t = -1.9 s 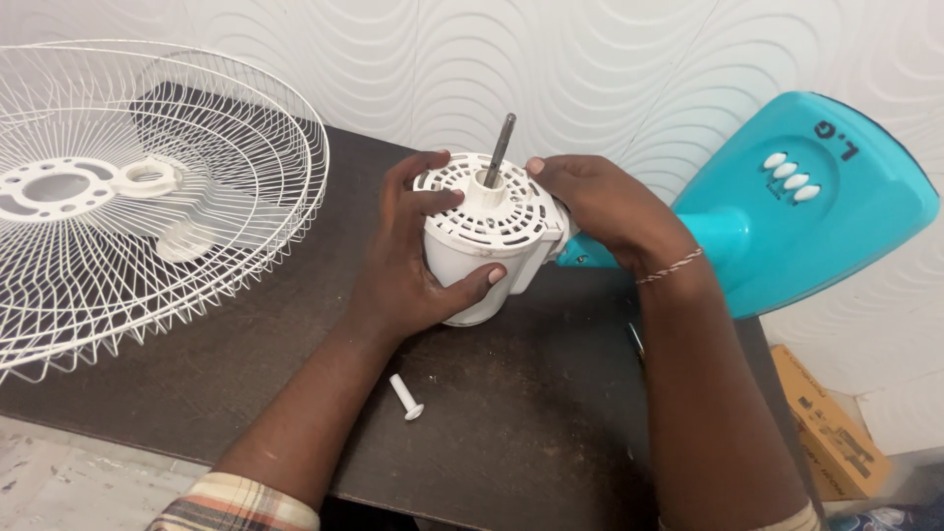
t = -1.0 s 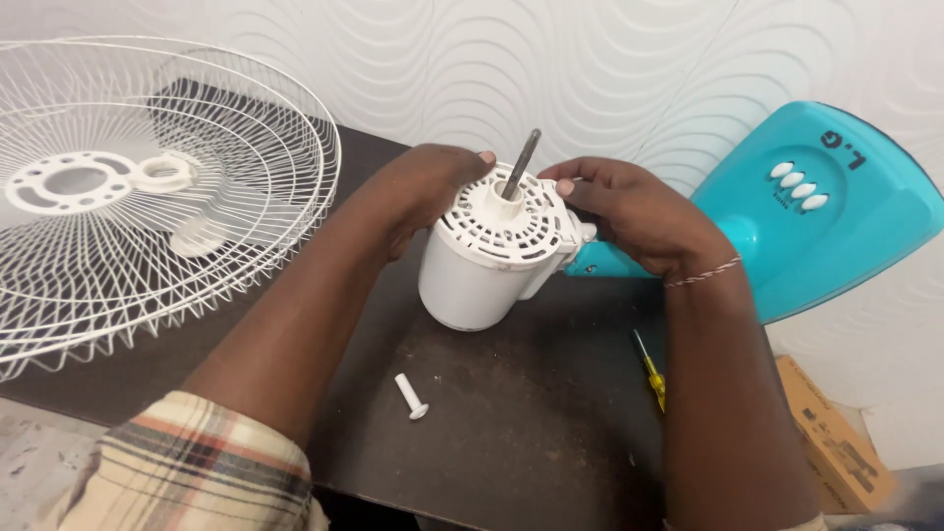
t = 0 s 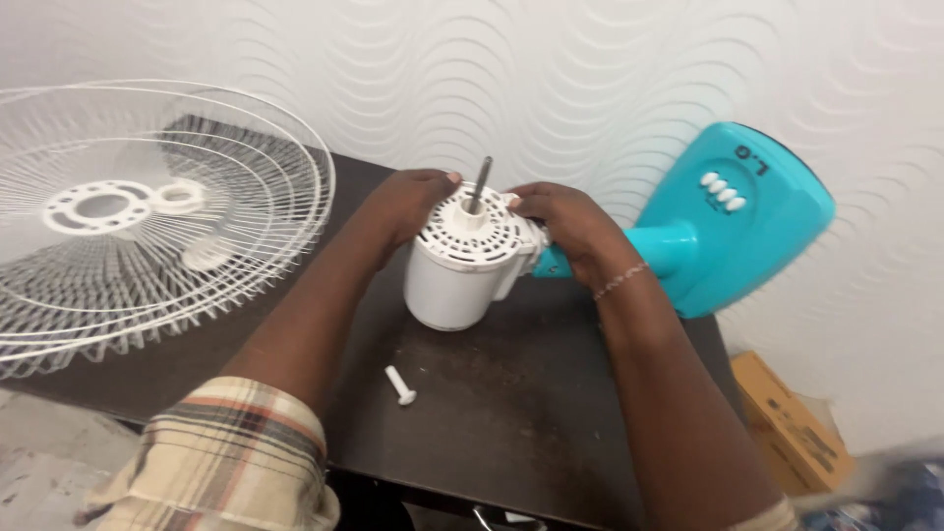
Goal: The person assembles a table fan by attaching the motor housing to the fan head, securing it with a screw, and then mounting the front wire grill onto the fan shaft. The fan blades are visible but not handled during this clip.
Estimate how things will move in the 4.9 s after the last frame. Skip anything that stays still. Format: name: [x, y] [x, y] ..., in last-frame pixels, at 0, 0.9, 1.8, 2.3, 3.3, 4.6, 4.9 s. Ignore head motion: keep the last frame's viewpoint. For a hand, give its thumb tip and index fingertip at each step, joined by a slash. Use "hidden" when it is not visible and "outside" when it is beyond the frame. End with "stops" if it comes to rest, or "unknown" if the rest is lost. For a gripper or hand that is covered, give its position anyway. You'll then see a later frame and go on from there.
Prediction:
turquoise table fan body with white motor housing: [631, 251] [614, 253] [598, 248] [582, 245] [624, 232] [615, 243] [613, 240]
left hand: [455, 177]/[459, 190] [450, 178]/[457, 196] [438, 177]/[465, 185] [439, 176]/[465, 180] [459, 186]/[493, 187] [415, 278]/[434, 274] [424, 284]/[435, 280]
right hand: [516, 203]/[501, 199] [511, 197]/[486, 196] [527, 202]/[506, 194] [576, 274]/[600, 219] [540, 274]/[564, 201] [541, 250]/[542, 212] [541, 247]/[541, 210]

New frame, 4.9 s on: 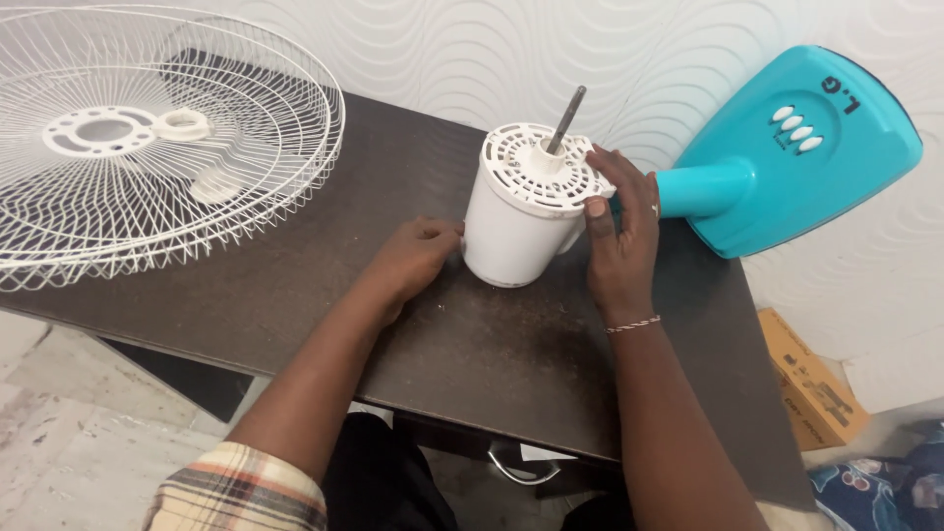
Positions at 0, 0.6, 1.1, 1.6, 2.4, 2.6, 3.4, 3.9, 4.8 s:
turquoise table fan body with white motor housing: [673, 192] [666, 196] [664, 197] [653, 194] [656, 194] [657, 199] [670, 207] stops
small white plastic pin knob: hidden hidden [429, 239] [420, 219] [449, 233] [449, 231] [460, 238] stops
left hand: [455, 237]/[464, 233] [459, 240]/[461, 234] [440, 246]/[437, 222] [431, 226]/[403, 204] [446, 238]/[441, 216] [456, 235]/[448, 215] [459, 247]/[456, 226] [449, 223]/[432, 219] [454, 228]/[445, 226]
right hand: [592, 198]/[590, 158] [648, 189]/[598, 208] [627, 200]/[578, 188] [595, 220]/[586, 212] [621, 214]/[585, 206] [618, 217]/[591, 206] [589, 223]/[603, 218] stops

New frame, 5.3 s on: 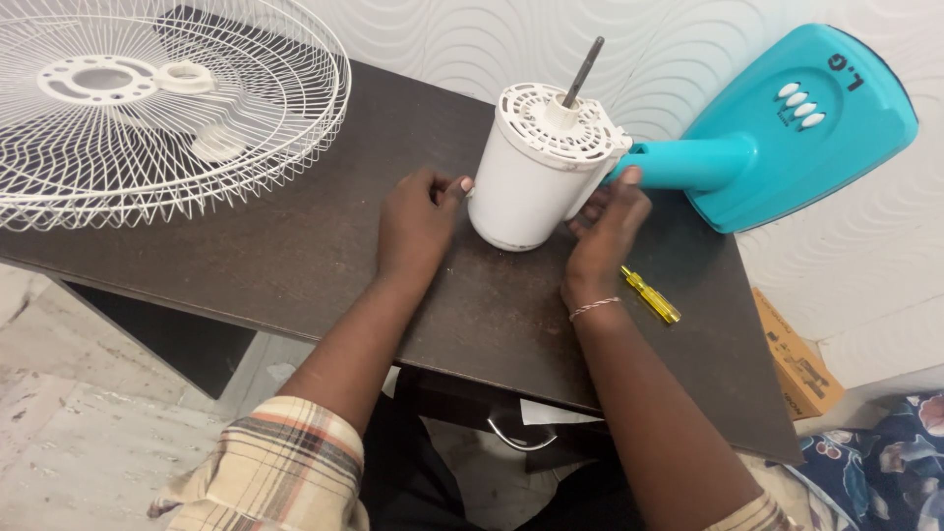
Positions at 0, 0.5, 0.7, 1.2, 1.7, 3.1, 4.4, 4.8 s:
left hand: [466, 184]/[450, 191] [472, 187]/[464, 179] [476, 194]/[466, 179] [475, 186]/[462, 173] [477, 190]/[471, 170] [464, 181]/[462, 176] [469, 182]/[460, 163] [465, 178]/[460, 178]
right hand: [637, 176]/[615, 183] [642, 153]/[578, 132] [644, 158]/[585, 132] [644, 160]/[588, 133] [635, 166]/[584, 138] [622, 167]/[570, 155] [664, 158]/[607, 139] [659, 158]/[605, 140]

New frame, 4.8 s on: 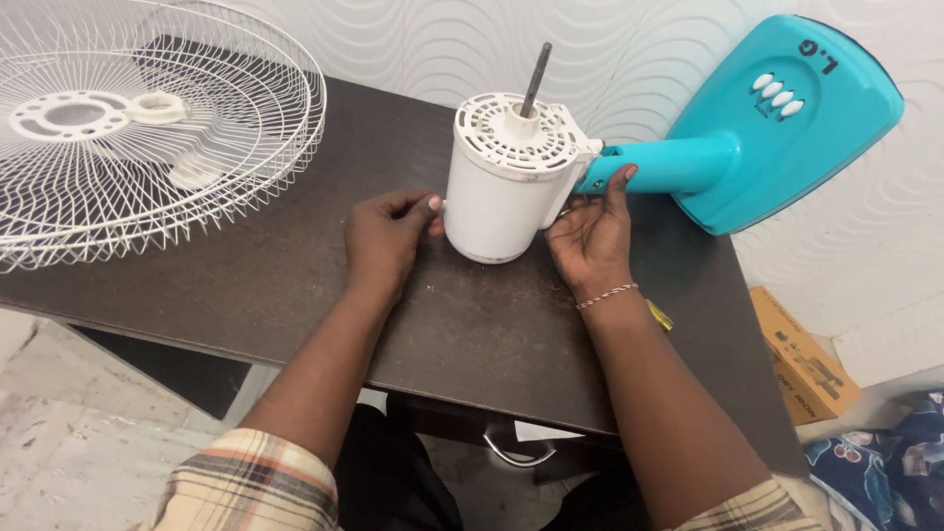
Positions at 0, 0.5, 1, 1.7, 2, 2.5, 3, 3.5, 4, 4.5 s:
turquoise table fan body with white motor housing: [643, 167] [642, 167] [642, 165] [636, 167] [638, 168] [645, 171] [641, 173] [626, 177] stops
left hand: [436, 200]/[433, 199] [435, 198]/[429, 199] [432, 192]/[410, 175] [413, 183]/[399, 181] [433, 203]/[418, 178] outside [606, 124]/[583, 114] [549, 135]/[545, 132] [560, 134]/[553, 132] [560, 138]/[549, 130]
right hand: [634, 169]/[580, 152] [631, 168]/[578, 152] [628, 166]/[576, 152] [622, 167]/[571, 152] [627, 169]/[572, 158] [630, 162]/[590, 155] [625, 172]/[586, 156] [615, 170]/[598, 160] stops

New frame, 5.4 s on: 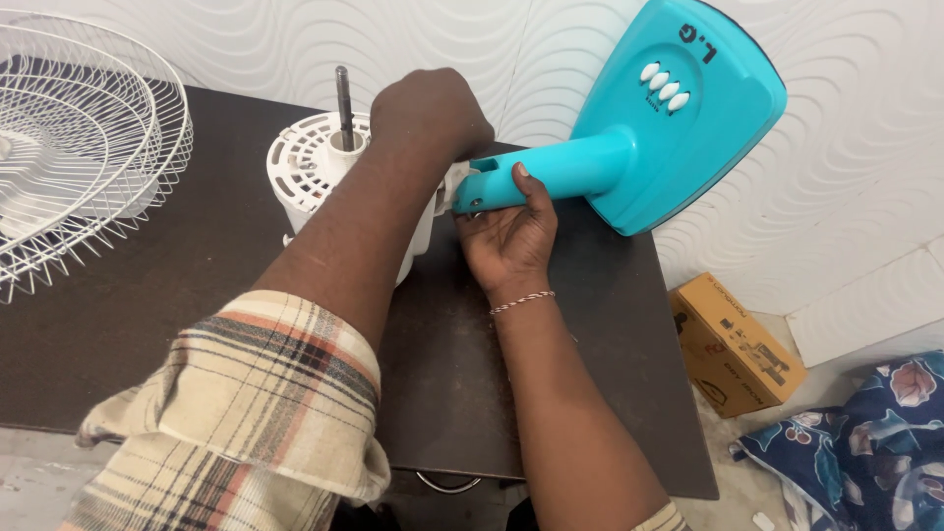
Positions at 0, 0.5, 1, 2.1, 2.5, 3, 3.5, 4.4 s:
left hand: [461, 144]/[448, 133] [451, 136]/[449, 136] [471, 139]/[454, 131] [506, 115]/[460, 137] [460, 130]/[453, 121] [463, 143]/[451, 138] [468, 140]/[454, 129] [485, 113]/[476, 116]
right hand: [521, 171]/[502, 158] [520, 171]/[500, 156] [523, 171]/[499, 158] [526, 170]/[499, 156] [528, 172]/[498, 160] [528, 171]/[506, 158] [528, 168]/[501, 158] [544, 153]/[503, 157]

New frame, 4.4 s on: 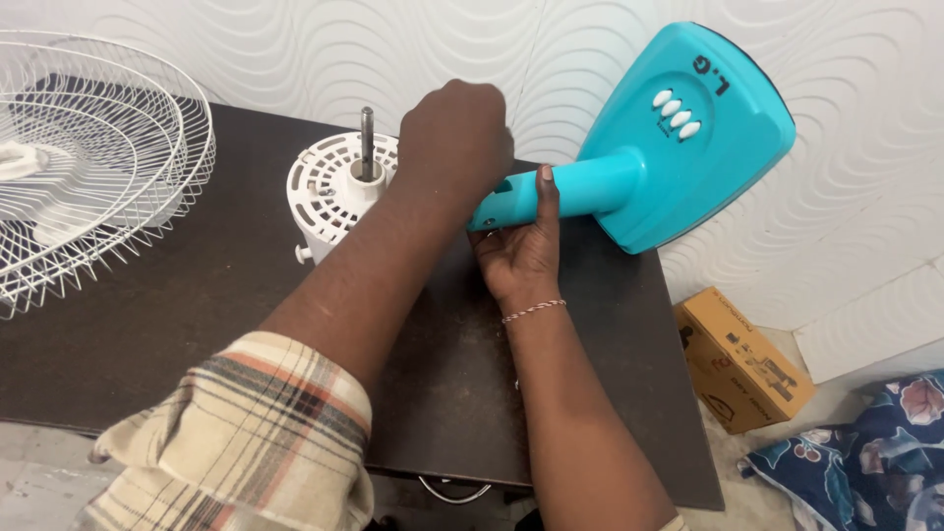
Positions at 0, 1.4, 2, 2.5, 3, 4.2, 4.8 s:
turquoise table fan body with white motor housing: [558, 192] [515, 204] stops
left hand: [494, 132]/[485, 134] [392, 339]/[331, 222] [370, 327]/[314, 255] [297, 302]/[291, 248] [453, 210]/[459, 181] [458, 208]/[447, 184] [459, 231]/[473, 179]
right hand: [550, 172]/[510, 173] [531, 205]/[516, 185] [517, 216]/[503, 199] [519, 215]/[502, 196] [523, 218]/[500, 197] stops

